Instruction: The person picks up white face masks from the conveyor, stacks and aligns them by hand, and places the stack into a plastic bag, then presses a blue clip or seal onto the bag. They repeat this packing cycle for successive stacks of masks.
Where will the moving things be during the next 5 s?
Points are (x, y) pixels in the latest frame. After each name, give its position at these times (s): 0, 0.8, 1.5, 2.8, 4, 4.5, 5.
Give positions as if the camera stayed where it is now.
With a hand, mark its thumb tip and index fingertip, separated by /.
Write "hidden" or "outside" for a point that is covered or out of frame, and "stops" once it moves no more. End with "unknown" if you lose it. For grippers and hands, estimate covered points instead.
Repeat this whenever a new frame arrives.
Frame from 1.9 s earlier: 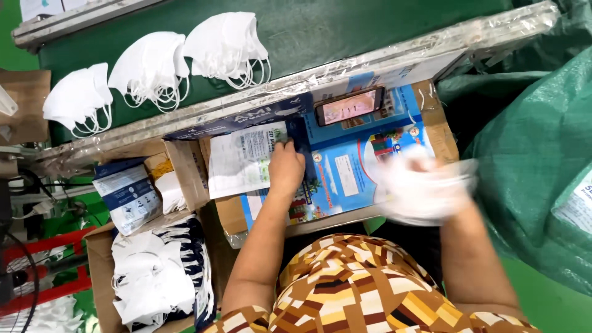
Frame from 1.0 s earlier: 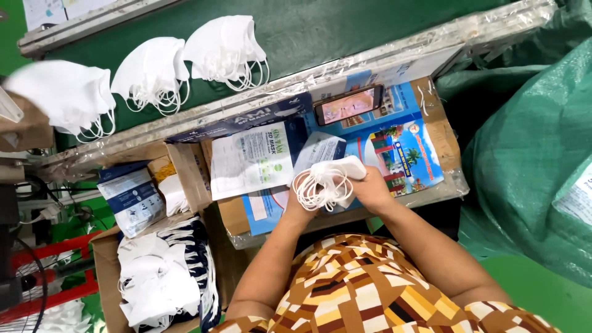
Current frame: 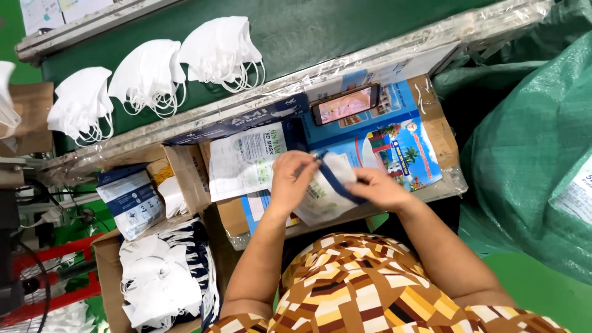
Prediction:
stack of white face masks: (220, 51) (220, 51) (236, 19) (458, 190) (340, 169) hidden hidden
white and navy plastic bag: (254, 160) (254, 160) (254, 160) (250, 158) (323, 191) (332, 195) (333, 195)
left hand: (320, 167)/(315, 166) (310, 166)/(307, 165) (237, 55)/(225, 37) (295, 153)/(287, 139) (316, 159)/(312, 151) (338, 178)/(335, 170) (333, 177)/(331, 172)
right hand: (350, 182)/(340, 173) (353, 183)/(349, 179) (428, 143)/(423, 133) (396, 170)/(387, 164) (336, 189)/(331, 181) (349, 196)/(346, 194) (341, 180)/(335, 175)

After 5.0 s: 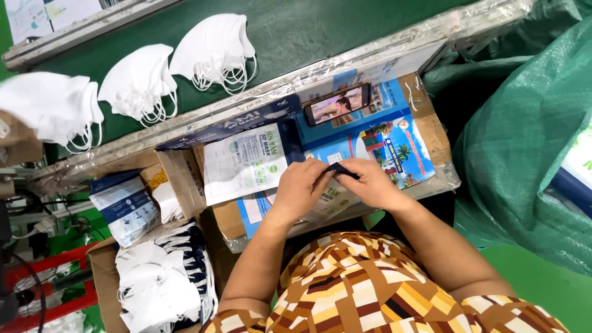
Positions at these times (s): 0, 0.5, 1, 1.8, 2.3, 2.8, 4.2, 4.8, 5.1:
stack of white face masks: (213, 50) (213, 50) (213, 50) (213, 50) (213, 50) (257, 25) (343, 166) (356, 178) (383, 165)
white and navy plastic bag: (331, 192) (334, 192) (321, 187) (329, 187) (338, 168) hidden hidden hidden hidden
left hand: (331, 175)/(329, 170) (331, 177)/(330, 172) (315, 171)/(313, 167) (330, 176)/(330, 170) (328, 156)/(325, 154) (284, 49)/(248, 21) (331, 176)/(326, 139) (309, 161)/(307, 138) (297, 151)/(289, 138)
right hand: (339, 178)/(333, 173) (342, 177)/(336, 173) (350, 178)/(349, 175) (350, 178)/(353, 178) (372, 173)/(373, 177) (495, 137)/(500, 111) (343, 181)/(342, 163) (366, 181)/(359, 171) (391, 162)/(385, 149)

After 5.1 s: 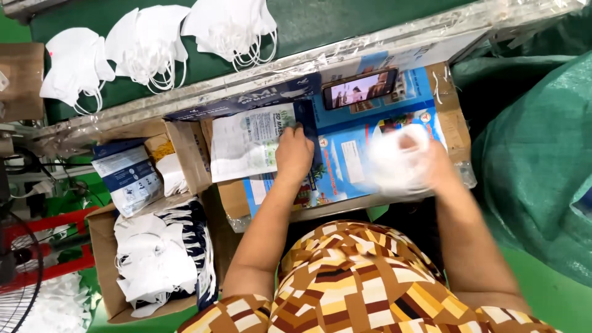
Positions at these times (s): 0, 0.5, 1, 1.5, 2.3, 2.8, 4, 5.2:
stack of white face masks: (400, 162) (363, 149) (363, 149) (361, 153) (341, 164) (355, 160) hidden hidden
stack of white face masks: (229, 26) (229, 26) (229, 26) (229, 26) (229, 26) (229, 26) (229, 26) (364, 130)
white and navy plastic bag: (261, 142) (261, 143) (261, 144) (259, 144) (308, 144) (339, 181) (357, 175) hidden
left hand: (308, 139)/(300, 124) (304, 135)/(297, 126) (305, 138)/(300, 127) (296, 128)/(292, 131) (335, 169)/(328, 158) (335, 154)/(329, 141) (318, 151)/(317, 147) (339, 154)/(344, 139)
right hand: (406, 159)/(401, 145) (372, 166)/(366, 148) (372, 166)/(368, 148) (373, 170)/(368, 156) (342, 166)/(341, 156) (351, 178)/(346, 174) (375, 174)/(372, 170) (393, 148)/(395, 120)

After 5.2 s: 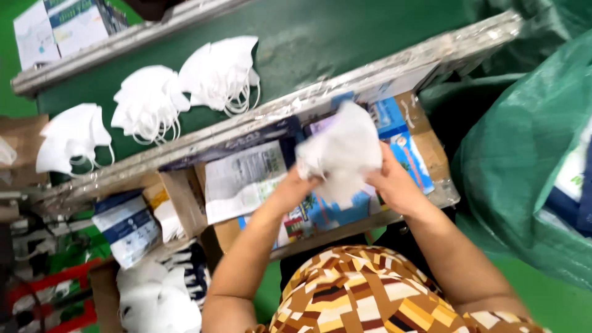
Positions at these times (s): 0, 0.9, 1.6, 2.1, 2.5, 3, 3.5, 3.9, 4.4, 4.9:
stack of white face masks: (340, 153) (341, 183) (362, 184) (334, 198) (348, 183) (332, 185) hidden hidden hidden hidden
stack of white face masks: (220, 74) (220, 74) (220, 74) (220, 74) (220, 74) (220, 74) (220, 74) (220, 74) (220, 74) (298, 38)
white and navy plastic bag: (250, 179) (250, 179) (248, 180) (250, 178) (300, 179) (322, 211) (311, 213) (315, 206) (324, 203) (588, 115)
left hand: (319, 178)/(323, 163) (333, 205)/(331, 163) (298, 169)/(286, 159) (290, 163)/(284, 167) (327, 198)/(318, 198) (313, 186)/(310, 183) (323, 203)/(319, 196) (304, 185)/(301, 185) (316, 190)/(314, 188) (317, 59)/(295, 30)
right hand: (365, 168)/(364, 142) (343, 193)/(337, 178) (371, 179)/(369, 170) (350, 203)/(344, 191) (338, 181)/(343, 176) (340, 204)/(331, 195) (337, 209)/(330, 190) (347, 198)/(343, 194) (342, 200)/(339, 189) (501, 174)/(519, 147)

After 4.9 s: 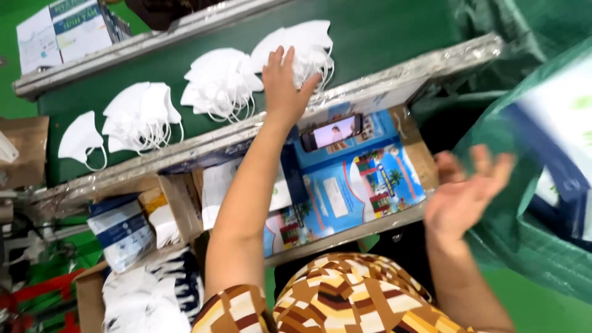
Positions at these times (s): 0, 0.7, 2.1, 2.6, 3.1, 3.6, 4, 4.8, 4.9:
stack of white face masks: (296, 54) (338, 171) (437, 212) (338, 182) (344, 171) (351, 167) (352, 171) (331, 184) (332, 187)
white and navy plastic bag: (252, 187) (252, 187) (245, 184) (242, 186) (244, 188) (242, 185) (245, 187) (288, 177) (289, 178)
left hand: (313, 73)/(293, 46) (319, 187)/(315, 163) (295, 180)/(283, 165) (287, 176)/(281, 172) (288, 176)/(284, 181) (285, 184)/(279, 174) (281, 186)/(281, 178) (312, 191)/(309, 188) (313, 195)/(311, 189)
right hand: (487, 180)/(502, 154) (347, 181)/(345, 164) (381, 186)/(364, 184) (346, 196)/(339, 180) (347, 177)/(346, 168) (356, 170)/(357, 166) (358, 174)/(357, 168) (319, 187)/(318, 195) (320, 190)/(315, 194)

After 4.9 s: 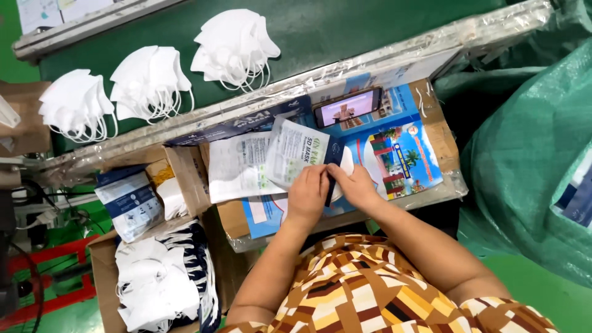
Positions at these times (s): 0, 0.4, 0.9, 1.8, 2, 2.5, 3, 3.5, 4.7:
stack of white face masks: (344, 166) (339, 182) (339, 184) hidden hidden hidden hidden hidden hidden
stack of white face masks: (234, 47) (234, 47) (234, 47) (234, 47) (234, 47) (234, 47) (322, 12) (343, 42) (342, 175)
white and navy plastic bag: (303, 155) (298, 162) (309, 157) (327, 194) (337, 200) (337, 197) outside hidden hidden
left hand: (326, 174)/(324, 167) (322, 167)/(315, 169) (332, 180)/(328, 179) (339, 179)/(337, 178) (335, 183)/(333, 177) (334, 180)/(331, 175) (329, 58)/(303, 24) (316, 68)/(316, 62) (326, 186)/(332, 146)
right hand: (332, 169)/(327, 173) (331, 196)/(331, 189) (346, 183)/(348, 171) (345, 207)/(344, 203) (353, 196)/(348, 176) (349, 190)/(350, 187) (494, 163)/(495, 143) (401, 165)/(395, 156) (335, 190)/(340, 163)

